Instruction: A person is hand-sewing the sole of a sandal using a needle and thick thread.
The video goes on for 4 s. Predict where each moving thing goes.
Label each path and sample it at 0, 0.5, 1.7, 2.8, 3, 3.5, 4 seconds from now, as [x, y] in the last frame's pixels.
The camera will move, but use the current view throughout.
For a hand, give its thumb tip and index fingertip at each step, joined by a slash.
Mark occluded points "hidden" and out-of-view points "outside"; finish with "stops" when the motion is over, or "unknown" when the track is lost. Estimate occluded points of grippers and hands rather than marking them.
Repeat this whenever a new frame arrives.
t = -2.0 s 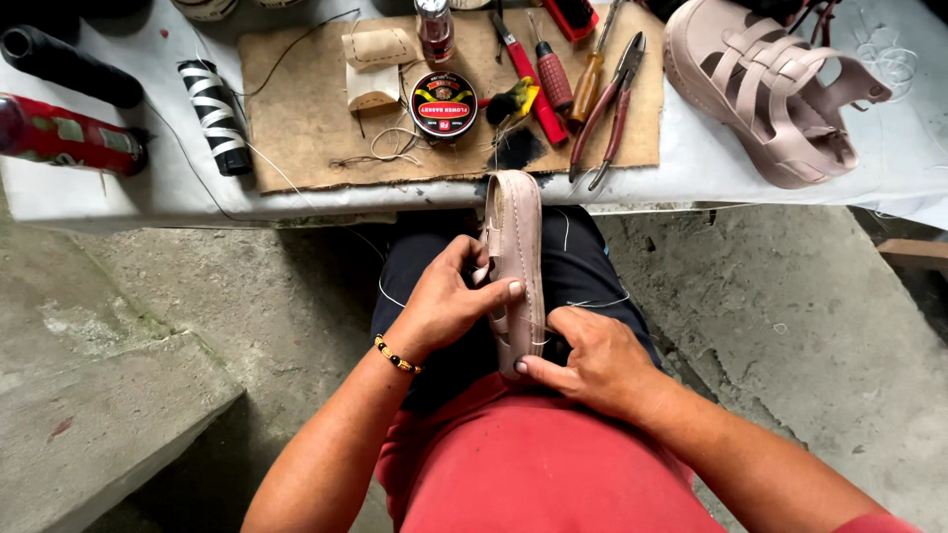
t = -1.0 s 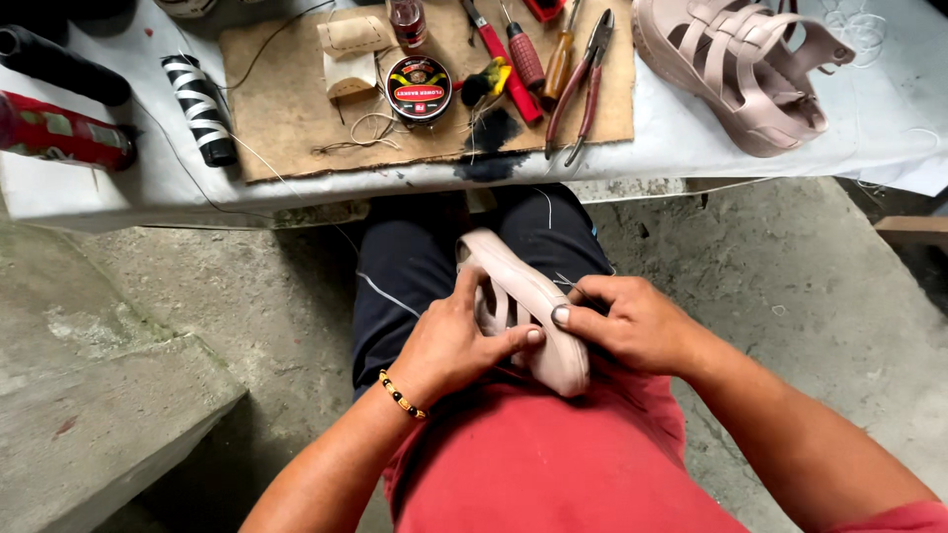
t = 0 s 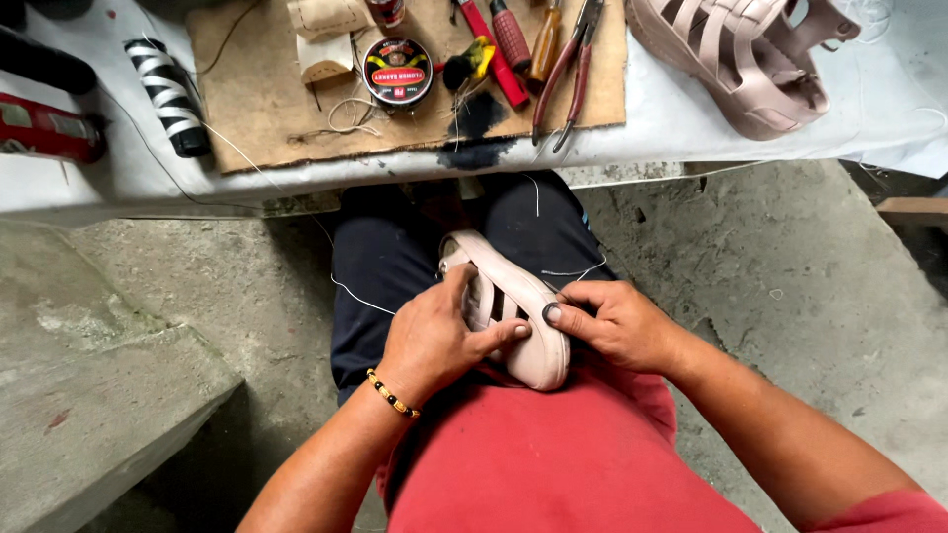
pale pink strappy sandal: [508, 309] [508, 288] [486, 214] [493, 238] [503, 273] [506, 284] [506, 276]
dark-handled stitching awl: hidden hidden [518, 168] [553, 206] [582, 268] [588, 294] [595, 292]
left hand: [523, 331]/[475, 280] [522, 347]/[472, 259] [473, 244]/[462, 216] [498, 289]/[475, 207] [491, 330]/[484, 225] [507, 343]/[486, 279] [544, 347]/[498, 270]
right hand: [547, 312]/[546, 320] [563, 311]/[545, 289] [506, 187]/[512, 215] [532, 245]/[521, 229] [551, 300]/[538, 280] [592, 310]/[580, 277] [608, 312]/[588, 295]

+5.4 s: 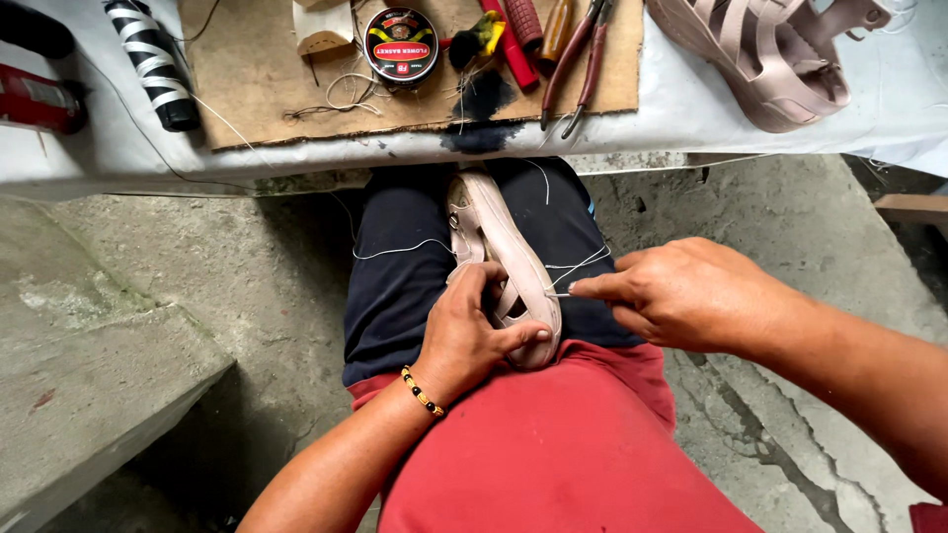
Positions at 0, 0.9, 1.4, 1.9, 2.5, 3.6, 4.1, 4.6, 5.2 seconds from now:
pale pink strappy sandal: [504, 264] [526, 282] [520, 283] [521, 285] [519, 285] [522, 287] [518, 289] stops
dark-handled stitching awl: [570, 295] [609, 279] [606, 280] [604, 282] [603, 281] [606, 288] [603, 292] [588, 300] [590, 300]
thick white thread: [400, 249] [368, 254] [416, 248] [371, 237] [435, 283] [334, 243] stops
left hand: [548, 333]/[506, 278] [483, 265]/[474, 250] [385, 245]/[389, 239] [487, 274]/[484, 264] [442, 297]/[439, 285] [487, 269]/[475, 281] [467, 283]/[496, 272] [487, 297]/[495, 300] [483, 303]/[497, 303]
right hand: [616, 304]/[582, 295] [643, 283]/[604, 277] [640, 284]/[602, 278] [637, 284]/[600, 280] [637, 284]/[603, 280] [629, 297]/[609, 282] [623, 300]/[603, 292] [613, 316]/[596, 299] [606, 314]/[598, 302]

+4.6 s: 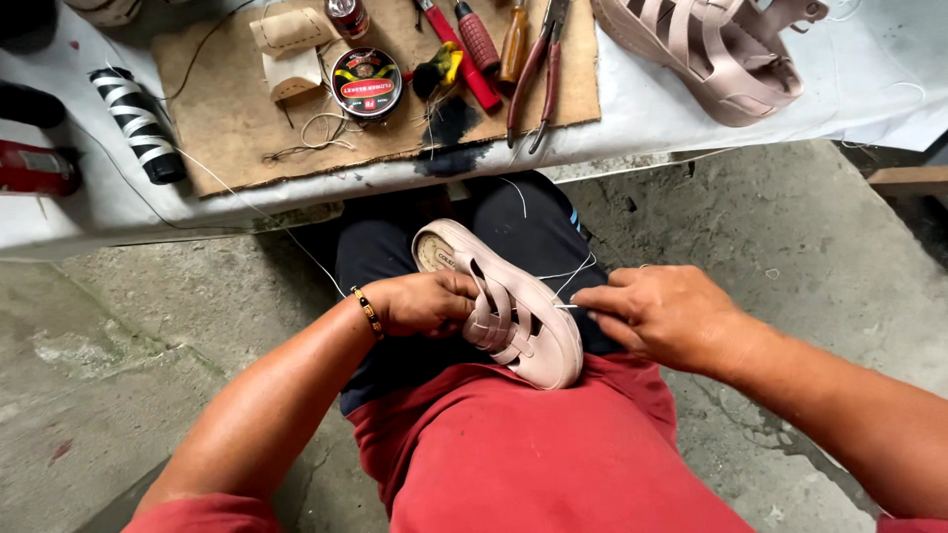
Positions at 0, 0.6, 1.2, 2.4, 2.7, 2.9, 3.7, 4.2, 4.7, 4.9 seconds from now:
dark-handled stitching awl: [572, 306] [574, 307] [599, 291] [580, 305] [583, 293] [588, 296] [581, 293] [587, 299] [624, 298] [676, 281]
thick white thread: [326, 272] [327, 274] [322, 278] [403, 274] [431, 265] [437, 288] [436, 285] [431, 281] [580, 293] [583, 293]
left hand: [478, 312]/[486, 315] [474, 318]/[487, 318] [477, 311]/[494, 298] [353, 253]/[346, 247] [426, 290]/[426, 268] [425, 286]/[419, 282] [425, 284]/[416, 284] [419, 278]/[412, 275] [437, 279]/[432, 262] [532, 308]/[546, 277]
right hand: [598, 320]/[580, 306] [590, 319]/[582, 308] [572, 317]/[631, 307] [570, 317]/[563, 303] [604, 299]/[586, 292] [600, 299]/[576, 295] [597, 297]/[580, 292] [604, 304]/[587, 297] [637, 298]/[605, 297] [714, 293]/[674, 264]

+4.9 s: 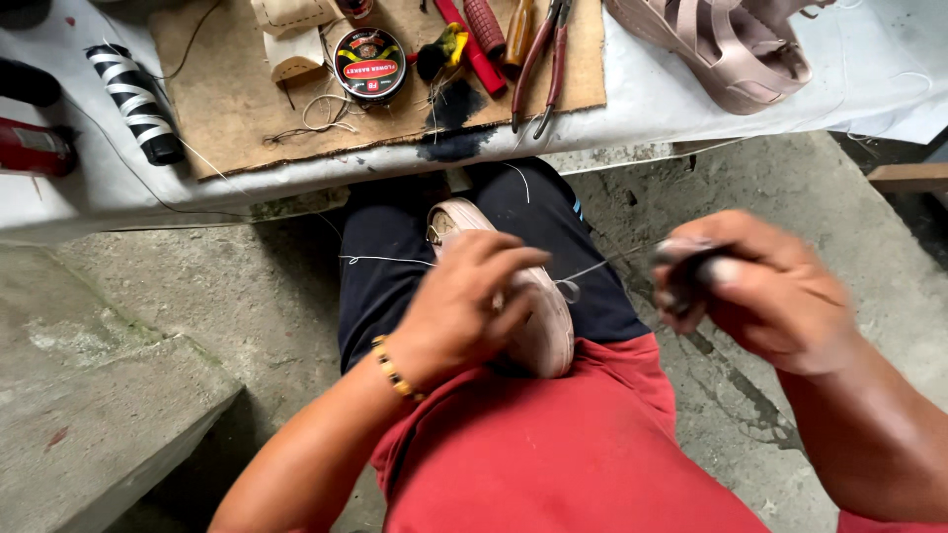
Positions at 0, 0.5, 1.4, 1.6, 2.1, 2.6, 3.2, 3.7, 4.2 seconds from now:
pale pink strappy sandal: [521, 296] [521, 296] [506, 288] [505, 286] [506, 287] [496, 274] [499, 274] [498, 273] [491, 275]
dark-handled stitching awl: [678, 264] [605, 262] [586, 294] [586, 299] [583, 292] [584, 291] [587, 305] [579, 304] [557, 302]
thick white thread: [587, 271] [601, 198] [363, 258] [440, 277] [431, 273] [389, 253] stops
left hand: [533, 291]/[546, 260] [608, 217]/[618, 210] [451, 290]/[441, 287] [431, 275]/[397, 278] [414, 268]/[388, 277] [552, 353]/[515, 302] [550, 358]/[516, 313] [552, 363]/[517, 315] [548, 362]/[516, 321]
right hand: [717, 275]/[676, 246] [586, 288]/[572, 266] [553, 313]/[567, 298] [547, 317]/[569, 312] [559, 320]/[565, 291] [614, 316]/[579, 287] [618, 326]/[588, 301] [627, 324]/[586, 299] [606, 310]/[566, 299]

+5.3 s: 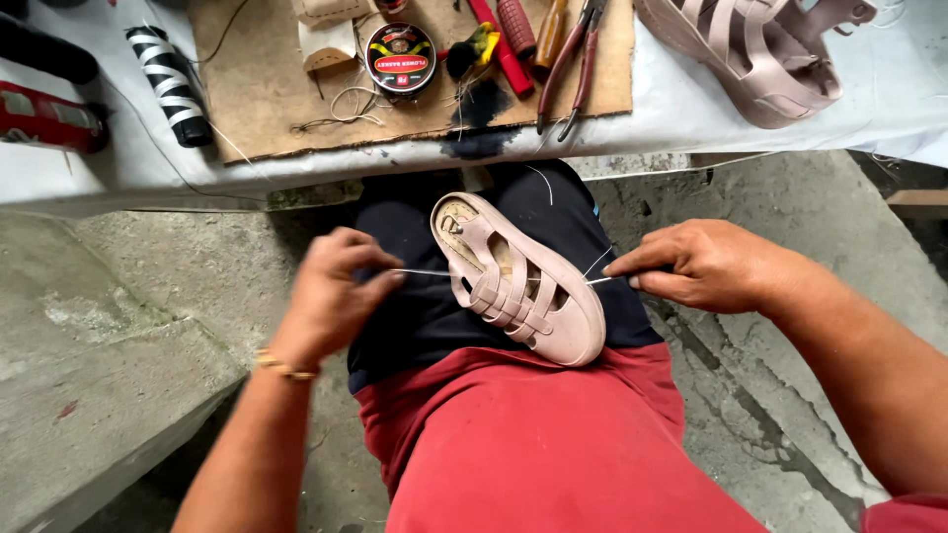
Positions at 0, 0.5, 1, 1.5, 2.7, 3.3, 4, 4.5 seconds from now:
pale pink strappy sandal: [521, 281] [521, 281] [522, 299] [522, 297] [532, 289] [536, 289] [541, 284] [565, 303]
dark-handled stitching awl: [607, 278] [617, 277] [609, 297] [590, 307] [610, 299] [607, 311] [607, 313] [606, 295]
thick white thread: [424, 272] [357, 235] [364, 253] [358, 242] [366, 243] [374, 250] [422, 258] [448, 259]
left hand: [401, 276]/[401, 267] [466, 274]/[484, 272] [485, 299]/[487, 309] [514, 315]/[501, 333] [488, 302]/[508, 301] [504, 298]/[510, 289] [369, 240]/[369, 224] [433, 274]/[433, 246]
right hand: [640, 284]/[607, 275] [633, 288]/[612, 274] [625, 304]/[608, 299] [614, 320]/[598, 304] [594, 318]/[637, 304] [602, 323]/[609, 331] [576, 335]/[587, 323] [623, 300]/[608, 294]

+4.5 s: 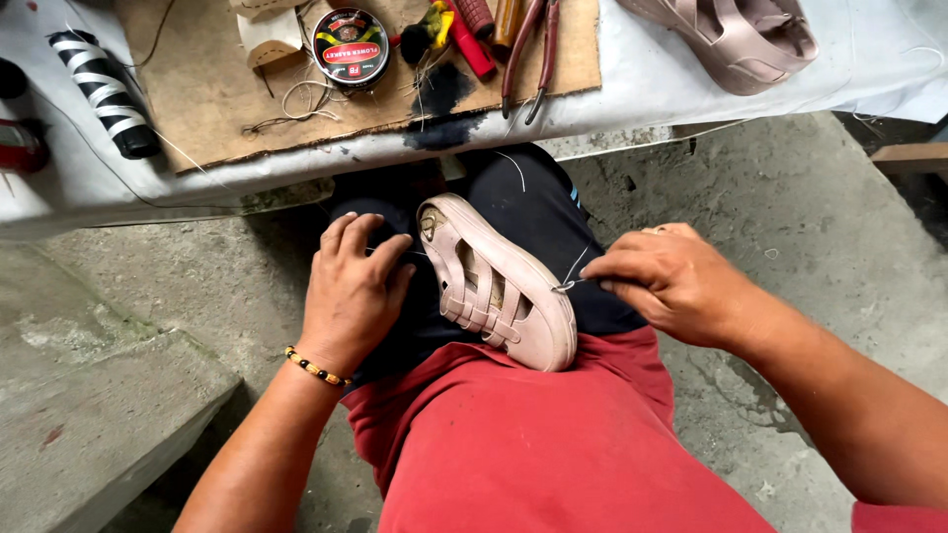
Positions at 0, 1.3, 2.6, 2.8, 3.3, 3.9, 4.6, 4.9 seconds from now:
dark-handled stitching awl: [584, 280] [652, 236] [642, 233] [777, 178] [573, 265] [594, 284] [582, 268] [586, 274]
thick white thread: [419, 255] [577, 276] [589, 185] [612, 165] [359, 250] [422, 268] [378, 248] [378, 248]
left hand: [408, 270]/[405, 242] [575, 213]/[579, 213] [532, 163]/[535, 166] [492, 188]/[501, 177] [445, 292]/[440, 283] [397, 264]/[373, 278] [563, 357]/[526, 308] [551, 351]/[519, 306]
right hand: [602, 284]/[586, 279] [620, 266]/[608, 234] [652, 239]/[638, 219] [714, 192]/[725, 104] [568, 281]/[540, 248] [570, 286]/[569, 284] [596, 267]/[570, 245] [623, 306]/[593, 280]

